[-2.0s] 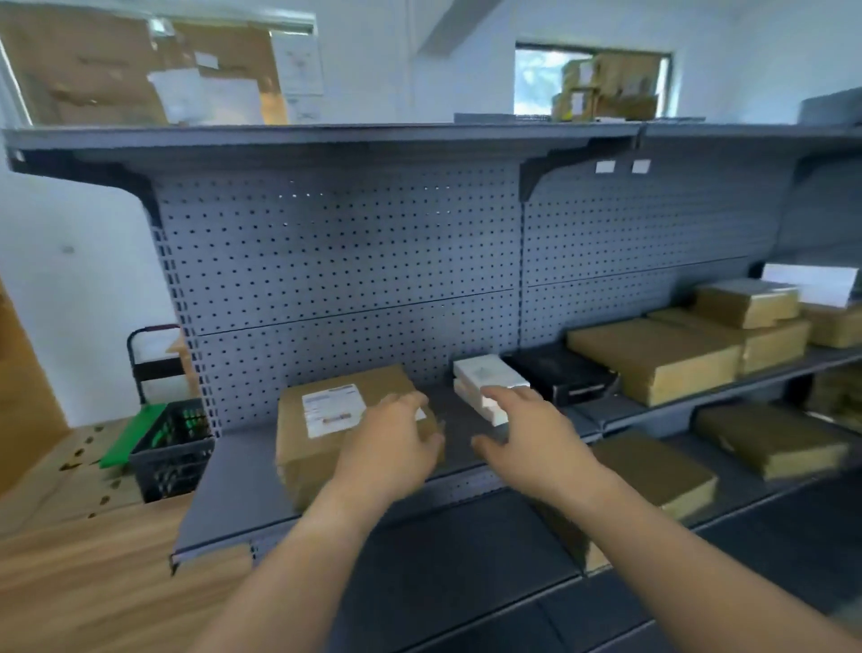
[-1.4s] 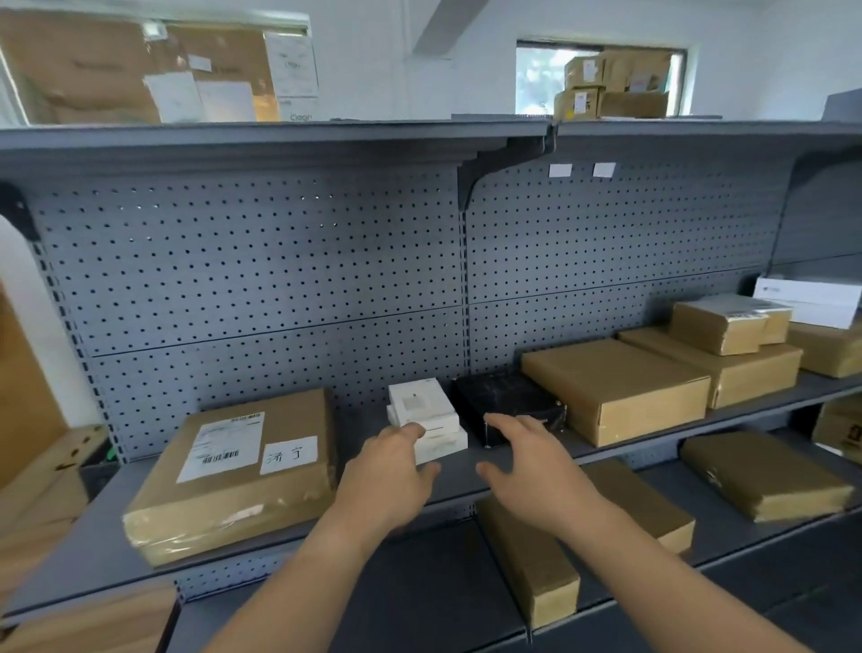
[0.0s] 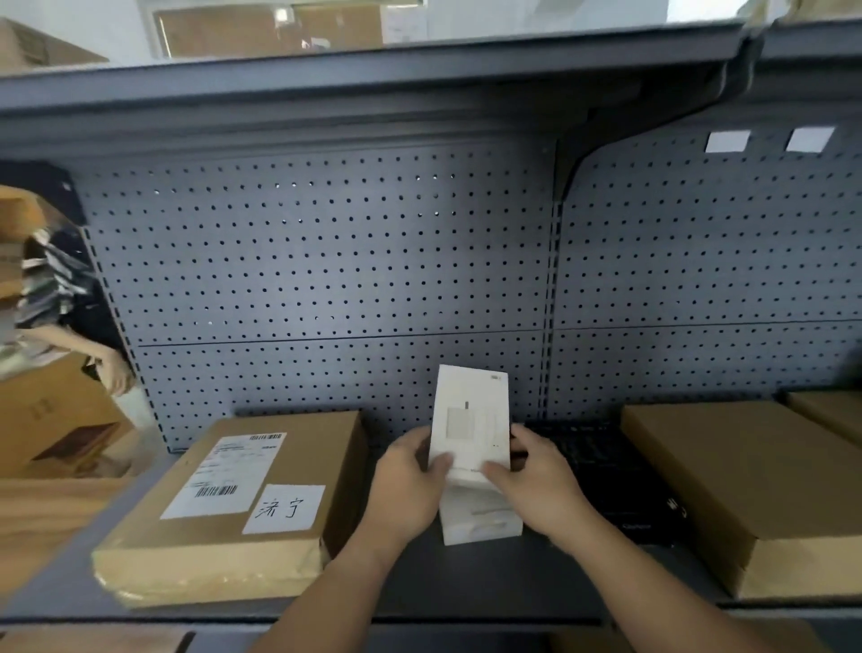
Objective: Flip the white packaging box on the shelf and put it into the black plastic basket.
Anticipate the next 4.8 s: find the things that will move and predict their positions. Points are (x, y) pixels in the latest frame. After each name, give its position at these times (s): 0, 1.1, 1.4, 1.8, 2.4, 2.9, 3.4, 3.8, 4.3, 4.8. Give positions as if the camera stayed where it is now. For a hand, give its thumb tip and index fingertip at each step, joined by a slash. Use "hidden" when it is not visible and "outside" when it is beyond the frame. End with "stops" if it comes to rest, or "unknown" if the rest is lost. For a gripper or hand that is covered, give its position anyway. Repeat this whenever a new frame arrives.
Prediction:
white packaging box: (470, 423) (483, 366) (488, 362) (488, 363) (510, 371) (509, 367) (500, 349) (519, 380) (505, 339) (518, 339)
left hand: (445, 453)/(449, 428) (464, 404)/(452, 352) (483, 397)/(458, 348) (503, 394)/(481, 340) (472, 393)/(483, 354) (477, 380)/(429, 318) (449, 359)/(406, 300) (475, 368)/(464, 316) (474, 355)/(455, 305) (488, 354)/(468, 301)
right hand: (483, 463)/(486, 429) (512, 406)/(516, 364) (516, 388)/(510, 362) (525, 384)/(505, 366) (514, 400)/(533, 359) (551, 388)/(558, 358) (561, 363)/(595, 316) (563, 342)/(561, 299) (542, 361)/(551, 317) (556, 365)/(563, 321)

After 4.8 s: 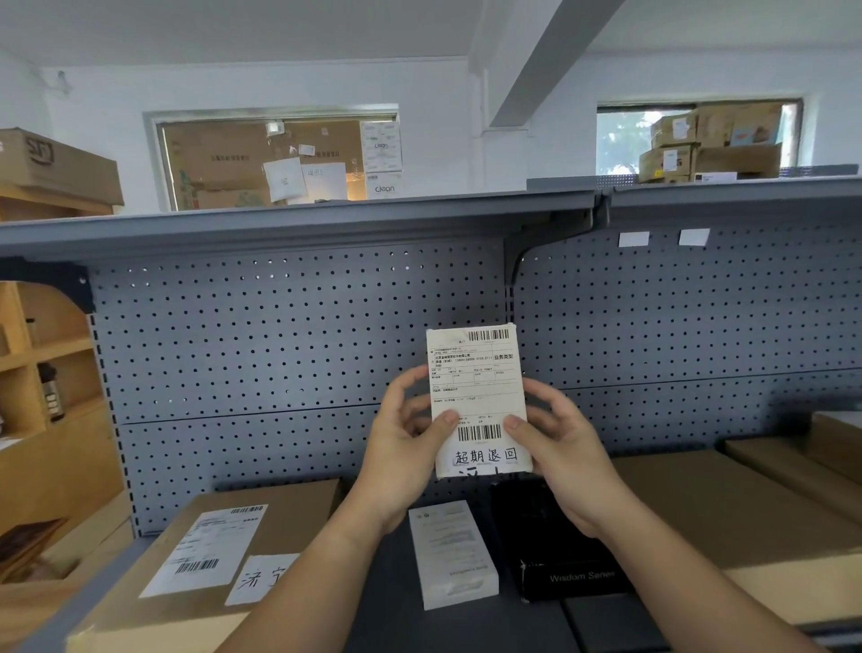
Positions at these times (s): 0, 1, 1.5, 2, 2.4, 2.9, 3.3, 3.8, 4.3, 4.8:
white packaging box: (478, 400) (405, 437) outside hidden hidden outside outside hidden hidden hidden
left hand: (453, 413)/(435, 370) (298, 479)/(283, 441) outside unknown
right hand: (509, 421)/(513, 384) (430, 452)/(431, 411) (99, 634)/(95, 564) outside outside outside outside outside outside outside

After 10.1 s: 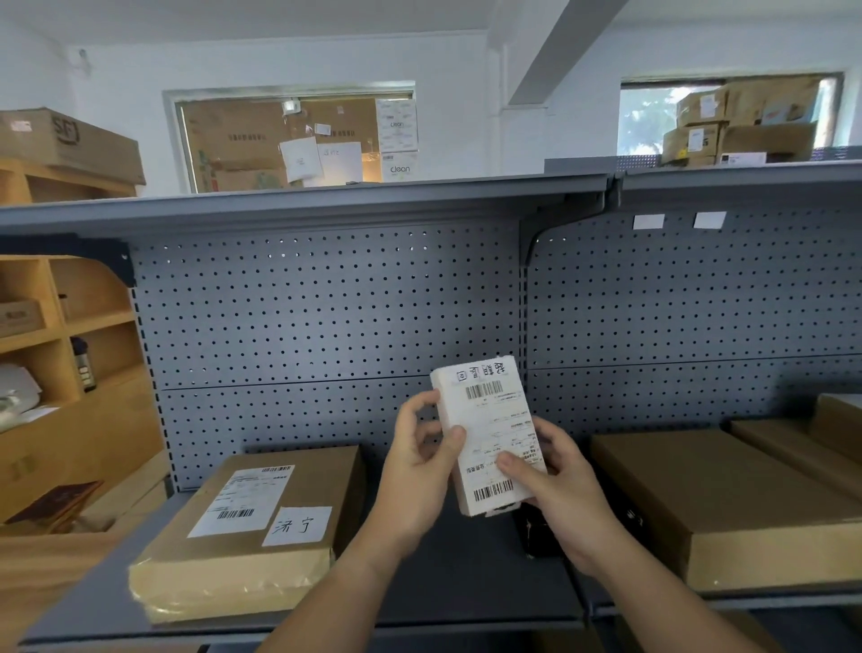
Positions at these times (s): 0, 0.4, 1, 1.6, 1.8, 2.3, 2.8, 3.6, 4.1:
white packaging box with hang tab: (488, 436) (470, 415) (489, 421) (486, 387) (491, 387) (502, 388) (482, 408) outside outside
left hand: (459, 427)/(447, 395) (450, 430)/(383, 379) (448, 418)/(452, 386) (448, 406)/(443, 391) (453, 406)/(449, 384) (466, 408)/(462, 386) (444, 432)/(439, 413) outside outside
right hand: (499, 457)/(516, 419) (510, 445)/(540, 407) (523, 386)/(544, 317) (519, 404)/(525, 370) (524, 403)/(527, 371) (536, 406)/(537, 374) (515, 422)/(514, 390) outside outside

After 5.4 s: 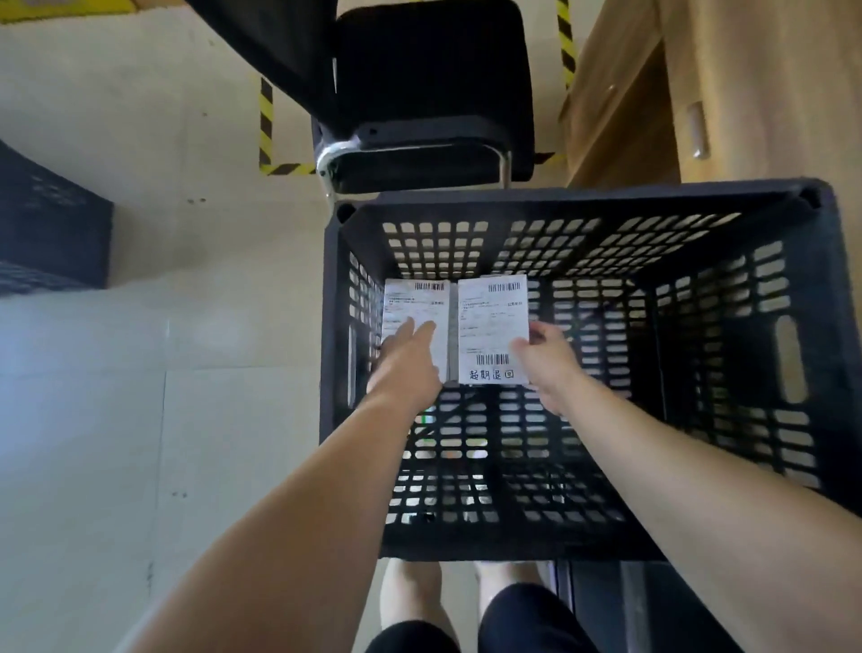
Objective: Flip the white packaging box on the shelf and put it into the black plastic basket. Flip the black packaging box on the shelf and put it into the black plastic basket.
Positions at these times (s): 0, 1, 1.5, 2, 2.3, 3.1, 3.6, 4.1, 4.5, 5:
white packaging box with hang tab: (493, 330) (486, 328) (535, 445) hidden hidden hidden hidden hidden hidden hidden
left hand: (423, 369)/(428, 318) (453, 361)/(451, 311) (823, 189)/(809, 71) unknown
right hand: (518, 345)/(525, 329) (515, 342)/(524, 309) outside unknown

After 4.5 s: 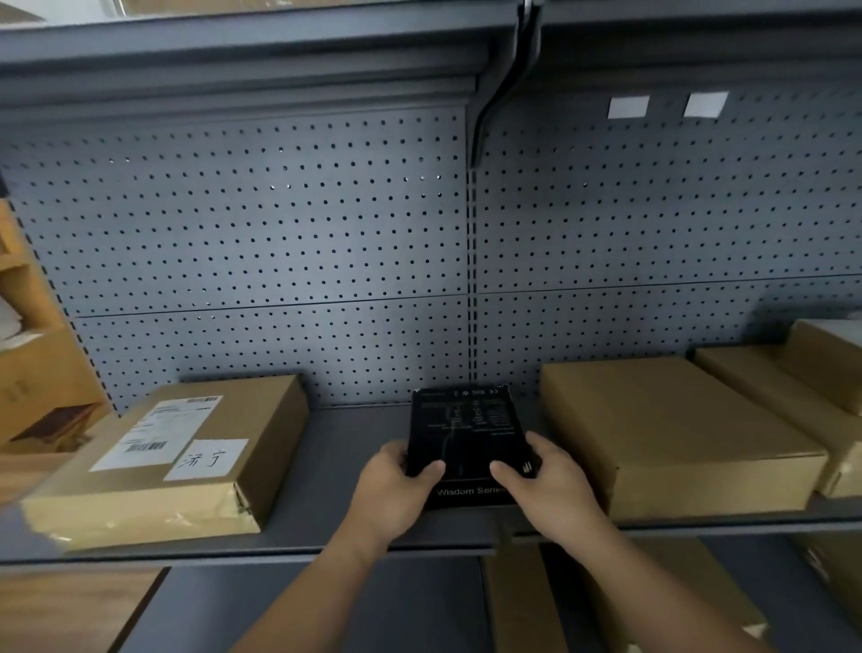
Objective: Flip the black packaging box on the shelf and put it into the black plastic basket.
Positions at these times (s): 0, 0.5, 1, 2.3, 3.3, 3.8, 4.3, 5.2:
black packaging box: (469, 444) (463, 408) (465, 400) (463, 399) (453, 363) (436, 333) (459, 333) (471, 328)
left hand: (439, 459)/(426, 445) (428, 466)/(405, 430) (456, 419)/(435, 379) (404, 390)/(406, 342) (383, 379)/(367, 326) (419, 386)/(345, 343) (399, 353)/(379, 299) (406, 342)/(393, 292)
right hand: (492, 459)/(524, 426) (496, 462)/(513, 412) (473, 469)/(501, 407) (475, 435)/(518, 378) (513, 342)/(549, 280) (477, 356)/(526, 310) (518, 313)/(529, 276) (524, 334)/(536, 297)

